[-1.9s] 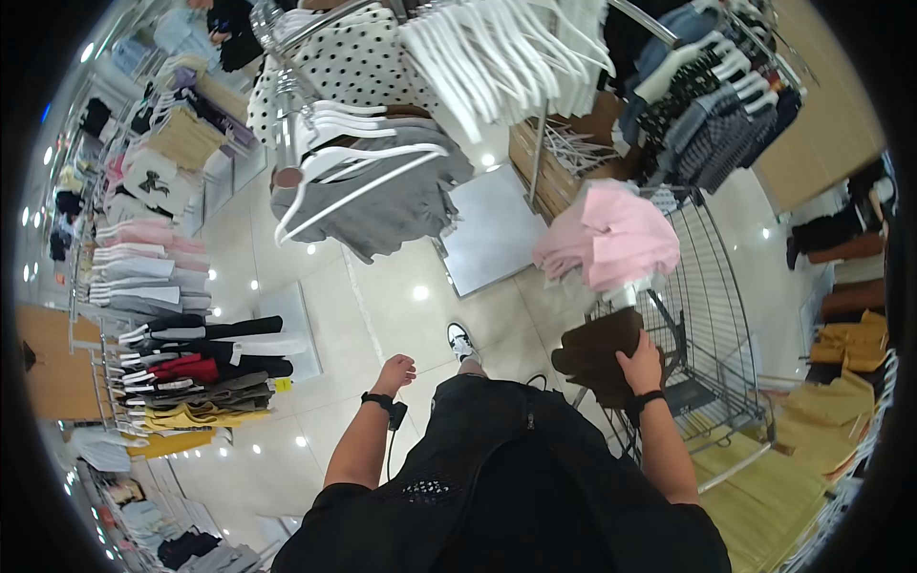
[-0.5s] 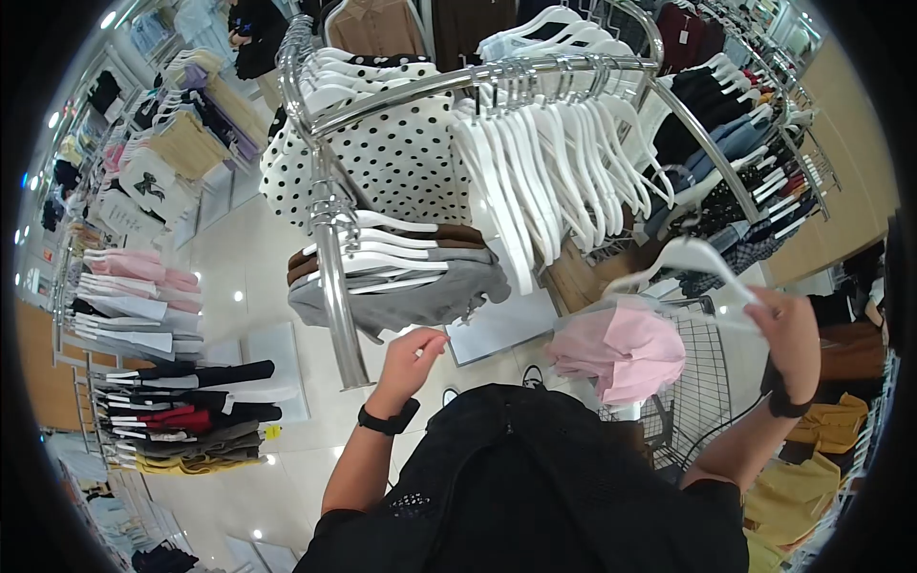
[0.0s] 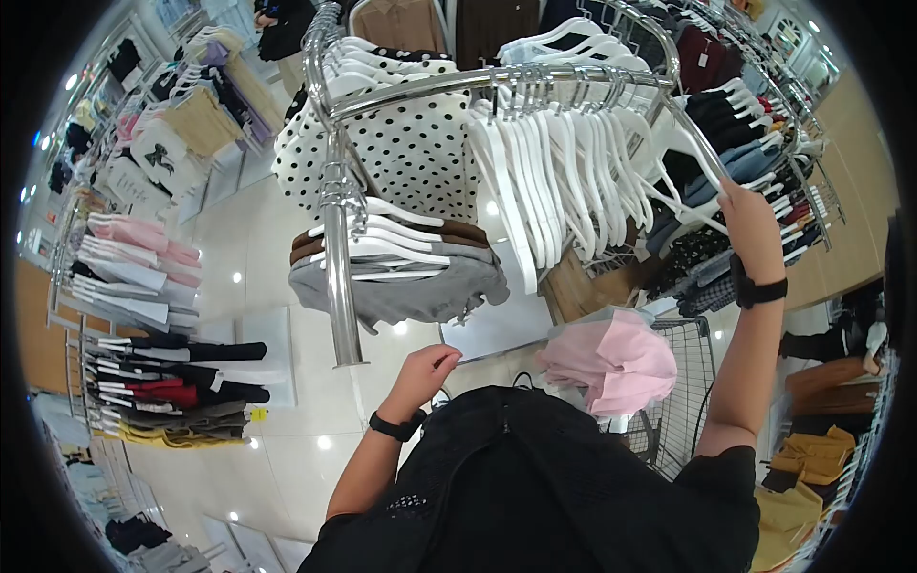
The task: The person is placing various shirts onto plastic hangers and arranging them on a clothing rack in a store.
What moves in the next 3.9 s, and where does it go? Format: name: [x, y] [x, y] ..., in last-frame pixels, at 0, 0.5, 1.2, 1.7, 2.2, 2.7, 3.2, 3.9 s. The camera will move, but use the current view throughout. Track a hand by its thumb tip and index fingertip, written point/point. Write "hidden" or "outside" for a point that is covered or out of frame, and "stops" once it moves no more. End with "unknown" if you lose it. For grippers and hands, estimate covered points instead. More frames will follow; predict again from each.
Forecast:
white plastic hanger: [676, 143] [629, 154] [606, 163] [606, 163] hidden hidden hidden hidden
gray top: [401, 291] [401, 291] [388, 305] [382, 332] [480, 393] [607, 475] [580, 468] [591, 464]
white plastic hanger: [375, 254] [375, 254] [375, 254] [375, 254] [375, 254] [375, 254] [375, 254] [357, 266]
left hand: [456, 355]/[458, 353] [327, 328]/[324, 320] [298, 301]/[301, 290] [315, 320]/[320, 318] [485, 386]/[490, 390] [578, 472]/[577, 466] [482, 463]/[482, 456] [311, 318]/[302, 310]
right hand: [723, 195]/[725, 181] [627, 217]/[629, 203] [463, 267]/[462, 260] [453, 326]/[456, 324] [495, 397]/[499, 397] [675, 501]/[681, 497] [602, 475]/[627, 455] [598, 470]/[631, 449]

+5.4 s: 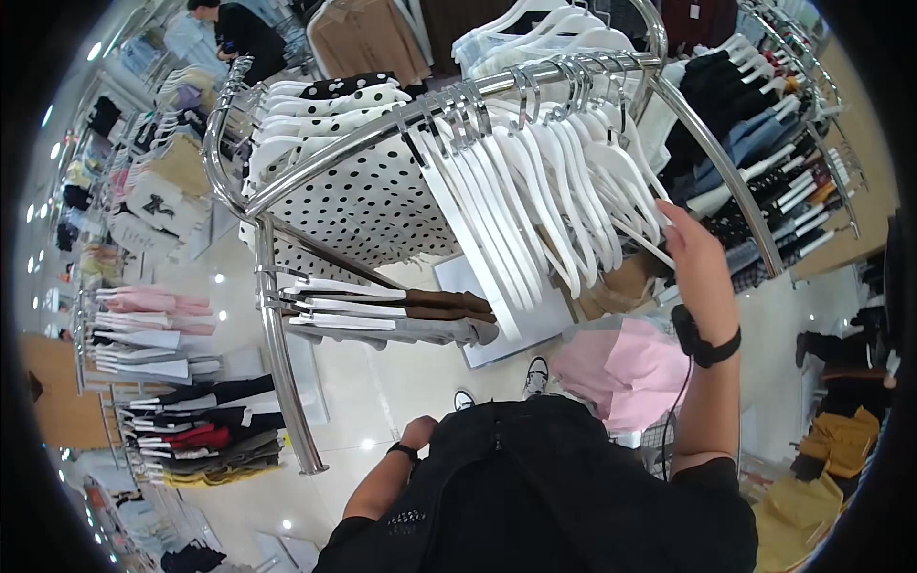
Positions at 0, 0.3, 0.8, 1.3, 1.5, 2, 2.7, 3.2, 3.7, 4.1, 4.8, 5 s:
white plastic hanger: [630, 169] [629, 150] [638, 143] hidden hidden hidden hidden hidden hidden hidden hidden hidden
white plastic hanger: hidden hidden hidden hidden hidden [586, 152] [659, 265] [724, 260] [678, 204] [669, 160] [676, 152] [647, 140]
left hand: [437, 425]/[437, 423] [444, 434]/[445, 431] [454, 430]/[453, 426] [453, 425]/[452, 424] [453, 427]/[454, 424] [456, 421]/[453, 422] [455, 415]/[452, 415] [455, 397]/[453, 399] [446, 413]/[444, 412] [450, 417]/[448, 417] stops
right hand: [672, 228]/[667, 207] [646, 213]/[641, 190] [619, 190]/[614, 159] [671, 223]/[660, 185] [661, 220]/[652, 185] [597, 191]/[595, 159] [699, 327]/[691, 295] [742, 336]/[739, 313] [704, 251]/[701, 233] [698, 214]/[697, 186] [693, 190]/[693, 163] [657, 164]/[655, 144]

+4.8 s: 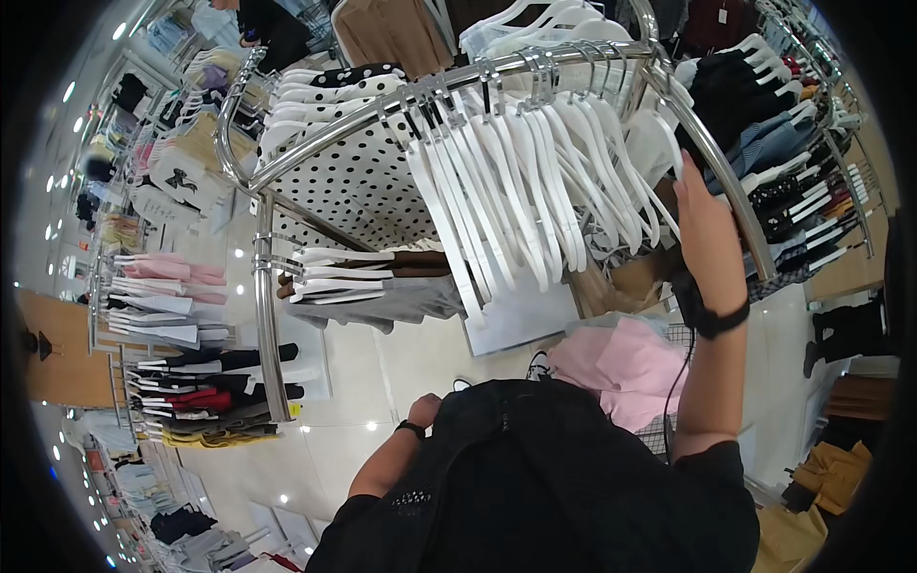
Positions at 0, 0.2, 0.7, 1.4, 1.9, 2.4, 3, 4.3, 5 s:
gray top: [384, 305] [384, 305] [384, 305] [356, 312] [336, 325] [356, 337] [499, 482] [575, 485] hidden
white plastic hanger: [656, 140] [632, 130] [577, 140] [550, 158] hidden hidden hidden hidden hidden
left hand: [441, 402]/[442, 401] [441, 400]/[441, 400] [436, 411]/[436, 412] [291, 307]/[286, 291] [281, 311]/[282, 306] [299, 320]/[301, 320] [496, 480]/[493, 482] [403, 460]/[406, 460] [323, 310]/[313, 298]
right hand: [679, 184]/[683, 156] [646, 156]/[647, 137] [592, 187]/[589, 161] [403, 302]/[397, 281] [412, 306]/[409, 300] [453, 346]/[458, 345] [493, 494]/[501, 492] [597, 485]/[628, 474] [443, 380]/[442, 359]

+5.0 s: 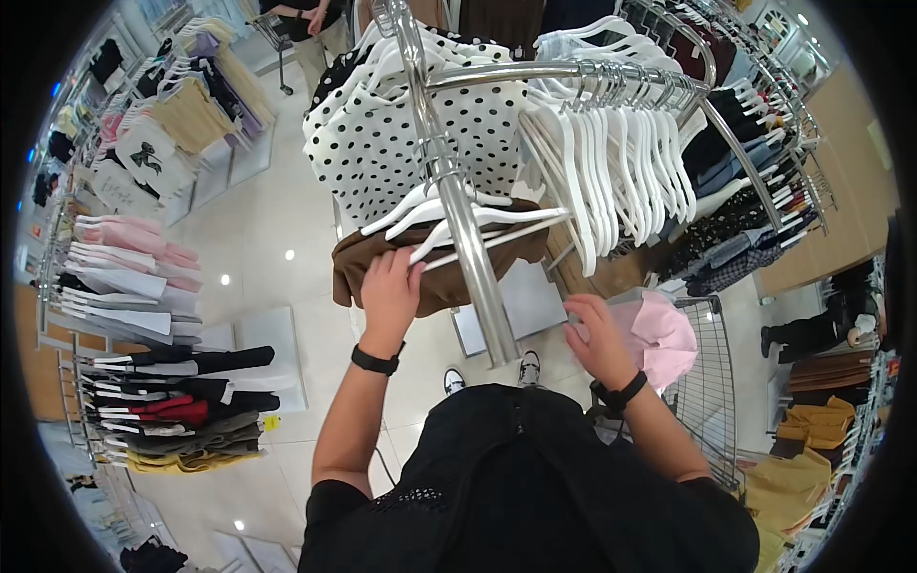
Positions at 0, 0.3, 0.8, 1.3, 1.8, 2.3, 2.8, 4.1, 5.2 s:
white plastic hanger: [473, 219] [490, 261] [696, 246] [733, 148] [699, 137] [702, 141] [693, 134] [687, 138] [670, 155]
left hand: [420, 264]/[411, 248] [421, 288]/[414, 290] [519, 304]/[518, 299] [467, 383]/[467, 378] [471, 393]/[465, 399] [484, 398]/[474, 396] [472, 392]/[458, 395] [444, 393]/[439, 388] [470, 399]/[467, 402]
right hand: [569, 327]/[571, 304] [580, 289]/[588, 253] [760, 273]/[757, 260] [765, 207]/[765, 195] [721, 187]/[720, 176] [723, 189]/[724, 179] [708, 187]/[713, 175] [704, 192]/[704, 180] [659, 227]/[650, 220]

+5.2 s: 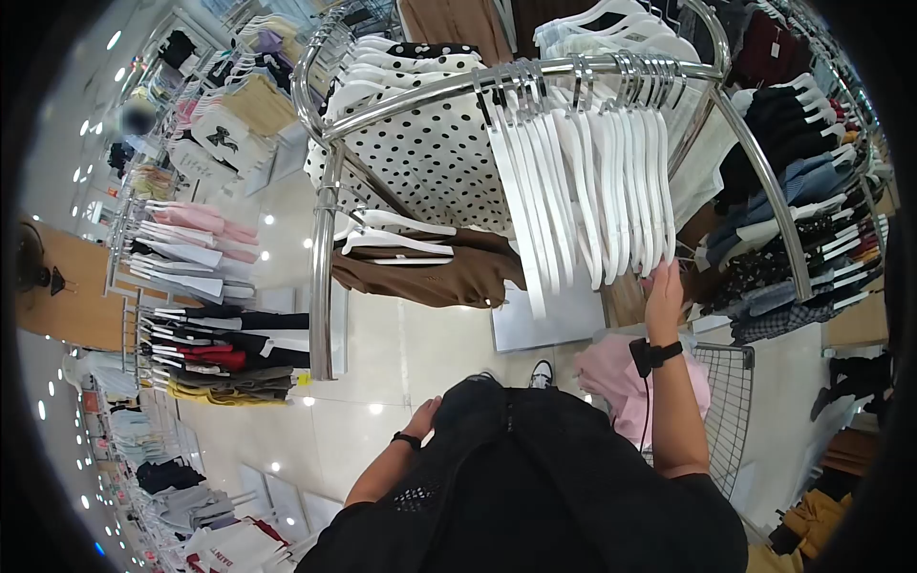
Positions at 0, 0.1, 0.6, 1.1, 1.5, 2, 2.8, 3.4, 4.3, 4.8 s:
brown top: [430, 276] [430, 276] [430, 276] [430, 276] [430, 276] [408, 285] [411, 331] [515, 462] [594, 486] [593, 482]
left hand: [442, 397]/[446, 400] [441, 392]/[447, 398] [441, 386]/[446, 394] [434, 411]/[435, 413] [339, 308]/[338, 299] [324, 263]/[324, 248] [345, 296]/[350, 296] [515, 473]/[532, 468] [417, 443]/[418, 445] [396, 377]/[403, 377]
right hand: [659, 261]/[654, 250] [646, 286]/[644, 279] [601, 355]/[605, 355] [555, 366]/[554, 363] [466, 318]/[460, 289] [460, 286]/[463, 271] [458, 365]/[464, 364] [515, 482]/[529, 483] [607, 500]/[637, 497] [611, 496]/[634, 494]

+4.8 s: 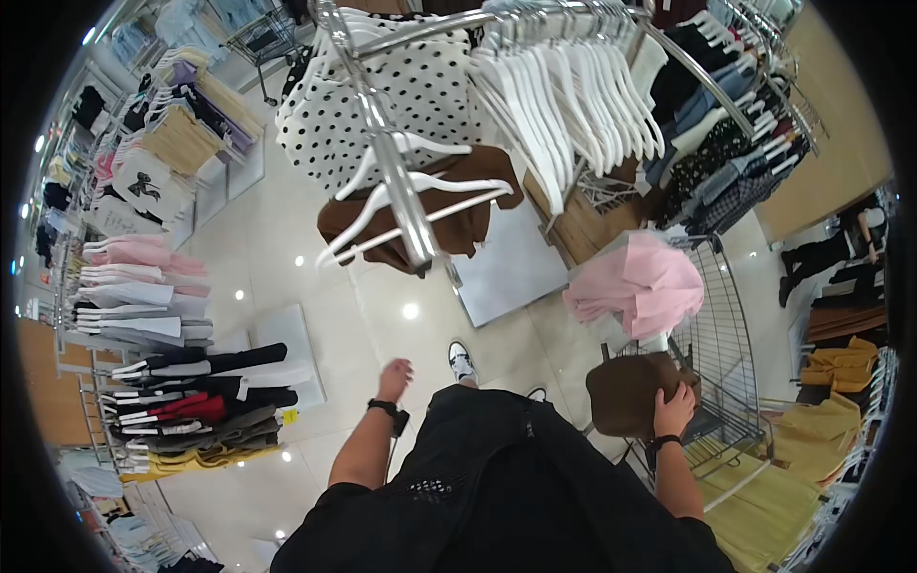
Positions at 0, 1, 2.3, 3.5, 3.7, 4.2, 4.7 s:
white plastic hanger: [408, 186] [523, 335] [573, 197] [483, 123] stops
brown top: [423, 222] [423, 222] [423, 222] [426, 294] [468, 307] [475, 316] [557, 372]
white plastic hanger: [394, 145] [394, 145] [394, 145] [416, 248] [448, 283] [495, 317] [622, 378]
left hand: [402, 363]/[408, 361] [450, 316]/[449, 318] [413, 323]/[412, 310] [367, 260]/[369, 245] [401, 275]/[401, 260] [457, 302]/[454, 303] [557, 389]/[562, 383]
right hand: [662, 389]/[681, 378] [645, 353]/[648, 312] [644, 290]/[645, 264] [486, 264]/[489, 240] [512, 299]/[522, 288] [582, 333]/[599, 333] [665, 404]/[678, 400]

